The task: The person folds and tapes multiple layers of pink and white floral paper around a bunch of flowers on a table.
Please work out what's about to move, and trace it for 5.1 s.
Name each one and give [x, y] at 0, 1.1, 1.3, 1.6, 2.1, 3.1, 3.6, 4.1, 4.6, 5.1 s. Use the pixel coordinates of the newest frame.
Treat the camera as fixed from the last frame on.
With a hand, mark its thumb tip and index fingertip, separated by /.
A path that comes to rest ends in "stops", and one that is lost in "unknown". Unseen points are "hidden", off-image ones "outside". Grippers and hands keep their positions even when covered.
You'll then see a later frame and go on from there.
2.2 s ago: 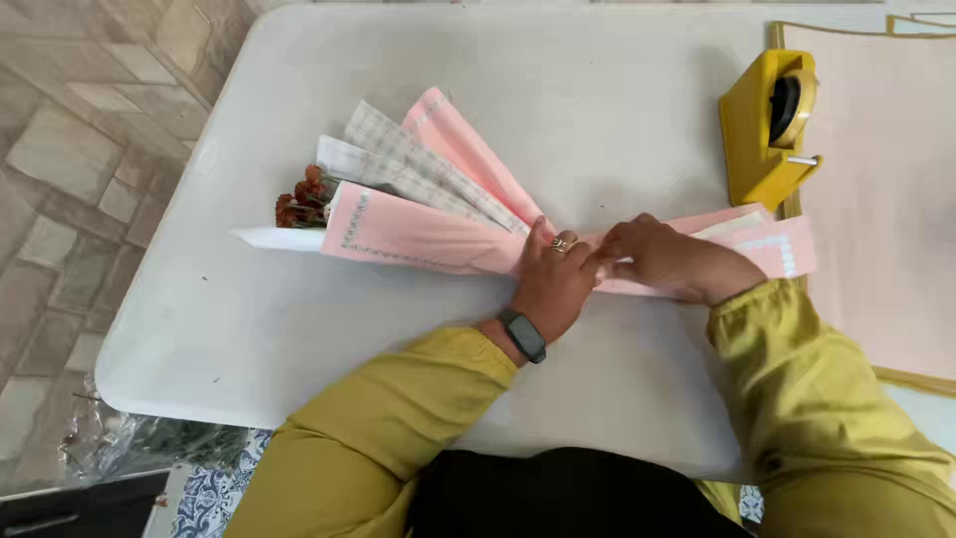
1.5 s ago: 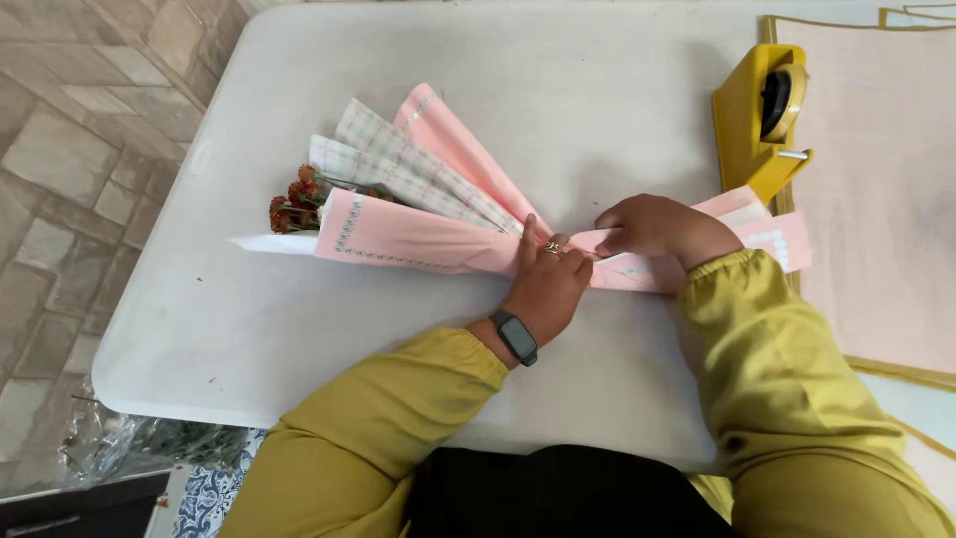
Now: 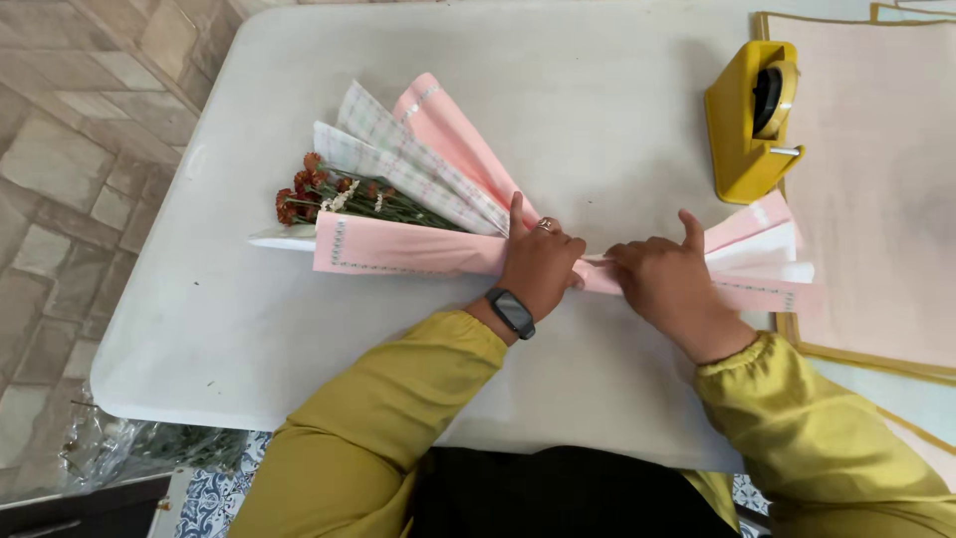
left hand: [581, 283]/[572, 256] [583, 286]/[586, 256] [583, 287]/[585, 258] [582, 288]/[585, 254] [584, 292]/[591, 241] [577, 293]/[607, 241] [574, 277]/[594, 260] stops
right hand: [617, 269]/[618, 262] [612, 265]/[614, 258] [617, 261]/[609, 269] [622, 259]/[613, 262] [677, 272]/[669, 275] [637, 293]/[639, 279] [636, 283]/[634, 268] [654, 269]/[654, 258] [669, 263]/[670, 255] [629, 295]/[623, 280]

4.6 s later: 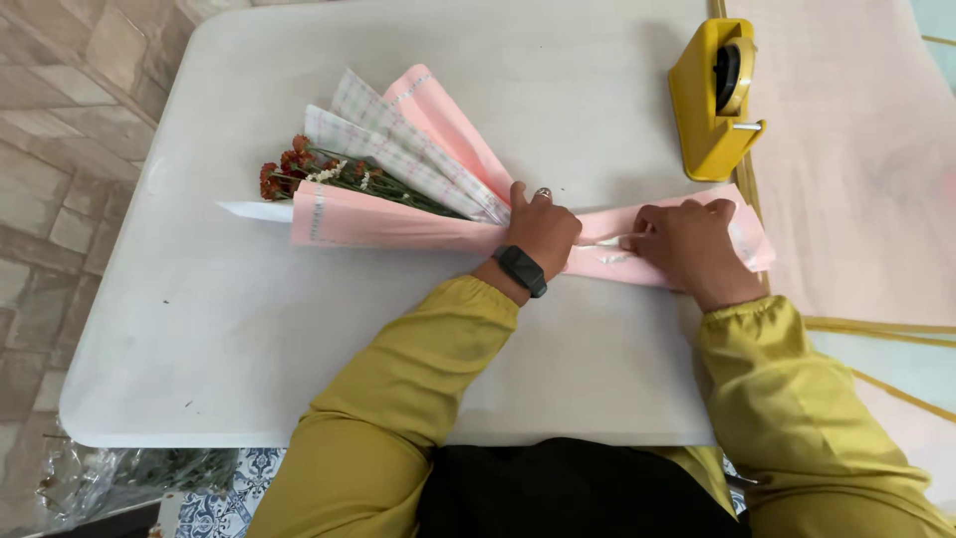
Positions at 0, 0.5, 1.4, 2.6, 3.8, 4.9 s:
flower bouquet wrapped in pink and white paper: [466, 218] [467, 217] [465, 220] [406, 229] stops
left hand: [558, 261]/[566, 244] [560, 268]/[566, 243] [577, 274]/[584, 247] [521, 266]/[534, 245] [542, 267]/[545, 249] [538, 255]/[545, 254]
right hand: [640, 245]/[640, 237] [603, 279]/[597, 265] [592, 282]/[591, 251] [612, 279]/[605, 251] [589, 272]/[590, 246] [621, 234]/[618, 225]

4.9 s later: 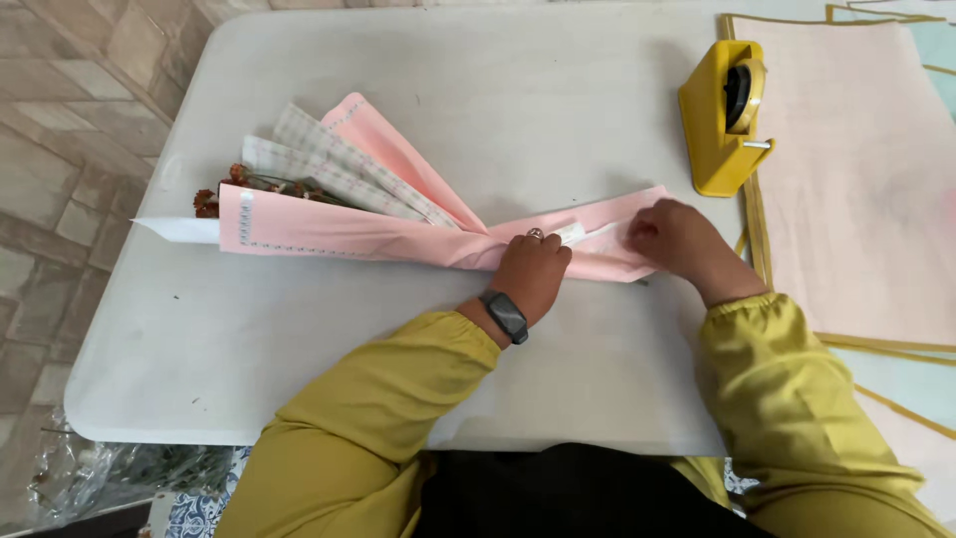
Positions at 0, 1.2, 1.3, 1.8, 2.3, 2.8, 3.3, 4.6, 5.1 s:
flower bouquet wrapped in pink and white paper: [421, 232] [429, 235] [432, 234] [438, 229] [439, 230] [442, 228] [443, 221] stops
left hand: [551, 263]/[558, 262] [536, 264]/[546, 256] [538, 262]/[543, 259] [538, 263]/[549, 253] [538, 267]/[567, 242] [549, 276]/[562, 265] [568, 277]/[571, 260] stops
right hand: [634, 245]/[631, 236] [594, 260]/[582, 254] [589, 267]/[583, 260] [591, 284]/[584, 274] [644, 231]/[644, 219] [587, 293]/[585, 264] [586, 286]/[585, 267] [609, 305]/[602, 264] [604, 285]/[607, 275]

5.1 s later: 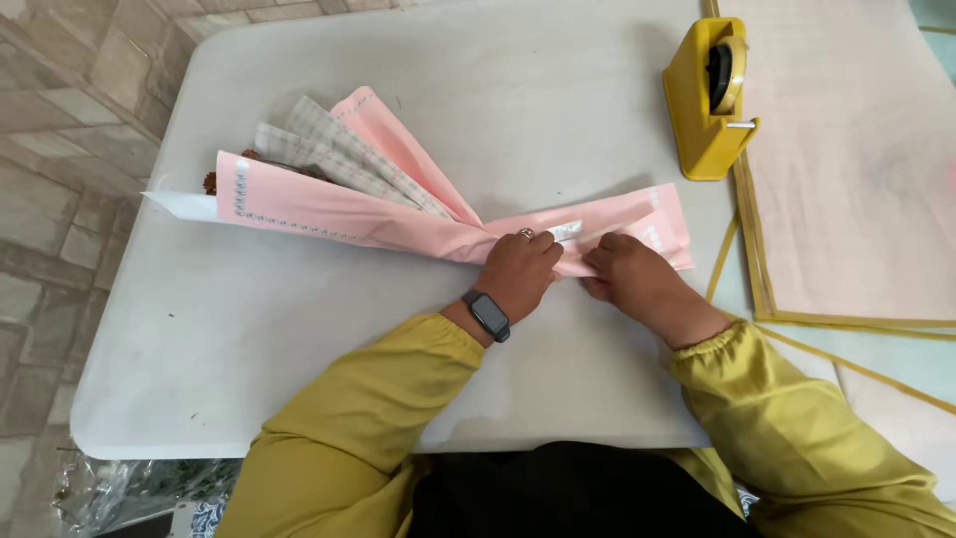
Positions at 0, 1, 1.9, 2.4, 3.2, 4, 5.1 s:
left hand: [554, 274]/[554, 257] [550, 273]/[555, 271] [552, 272]/[560, 264] [558, 278]/[568, 259] [544, 275]/[547, 253] [547, 277]/[561, 259] [521, 286]/[525, 275]
right hand: [592, 279]/[595, 269] [733, 92]/[729, 131] [738, 141]/[736, 161] [646, 200]/[630, 194] [574, 243]/[573, 247] [586, 236]/[604, 235] [556, 291]/[561, 278]

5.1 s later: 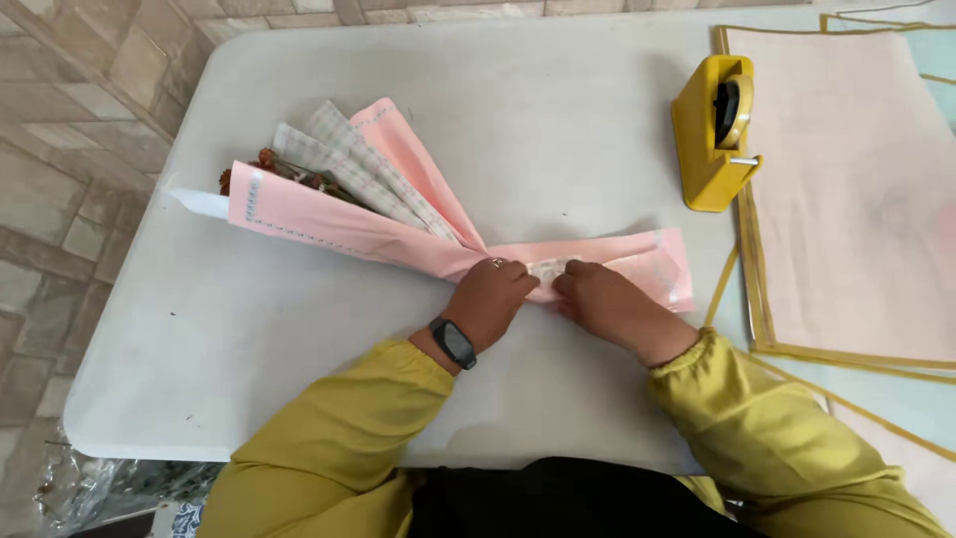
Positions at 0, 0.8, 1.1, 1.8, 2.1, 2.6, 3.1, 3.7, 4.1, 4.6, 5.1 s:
flower bouquet wrapped in pink and white paper: [432, 242] [427, 254] [429, 254] [441, 251] [442, 252] [442, 256] [460, 239] [449, 230] stops
left hand: [523, 300]/[528, 290] [513, 307]/[527, 300] [518, 312]/[521, 308] [526, 311]/[546, 294] [528, 316]/[542, 294] [520, 358]/[536, 305] [498, 327]/[519, 287] [537, 283]/[544, 269] [538, 281]/[539, 276] [535, 282]/[546, 265] [530, 273]/[529, 278]
right hand: [558, 307]/[563, 295] [548, 302]/[562, 278] [558, 296]/[556, 276] [571, 296]/[564, 269] [575, 293]/[569, 279] [577, 311]/[573, 315] [564, 331]/[560, 324] [582, 309]/[580, 293] [594, 326]/[584, 293] [640, 306]/[621, 294] [698, 261]/[666, 259]

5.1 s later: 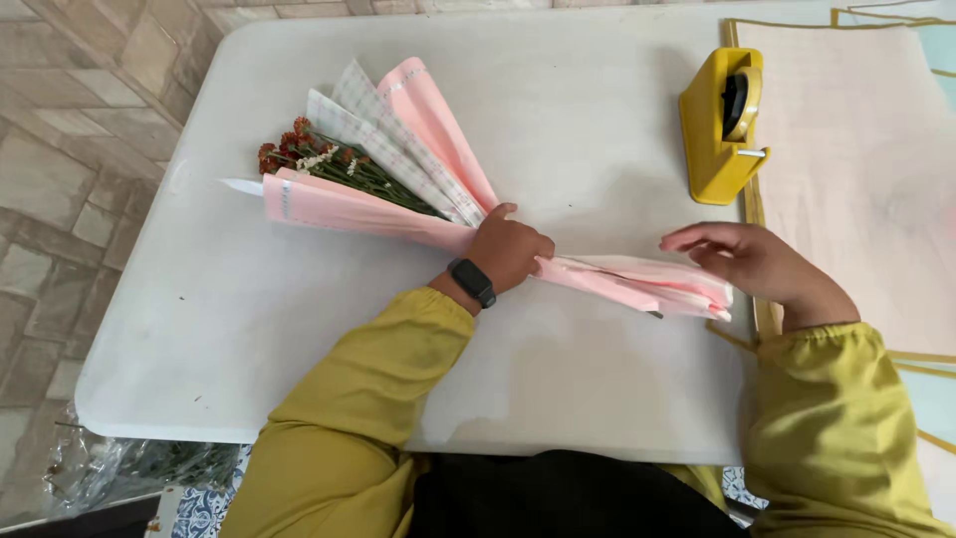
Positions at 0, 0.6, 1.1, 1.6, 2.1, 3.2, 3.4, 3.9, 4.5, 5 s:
left hand: [532, 264]/[530, 269] [534, 264]/[554, 262] [535, 260]/[531, 268] [535, 261]/[538, 268] [536, 260]/[544, 256] [536, 264]/[560, 199] [536, 263]/[579, 186] [535, 266]/[552, 251] [539, 270]/[535, 238] [540, 269]/[529, 241]
right hand: [699, 253]/[667, 250] [665, 366]/[650, 296] [695, 329]/[660, 316] [737, 301]/[723, 271] [583, 280]/[590, 246] [595, 294]/[590, 270] [595, 297]/[596, 274] [599, 294]/[612, 286] stops

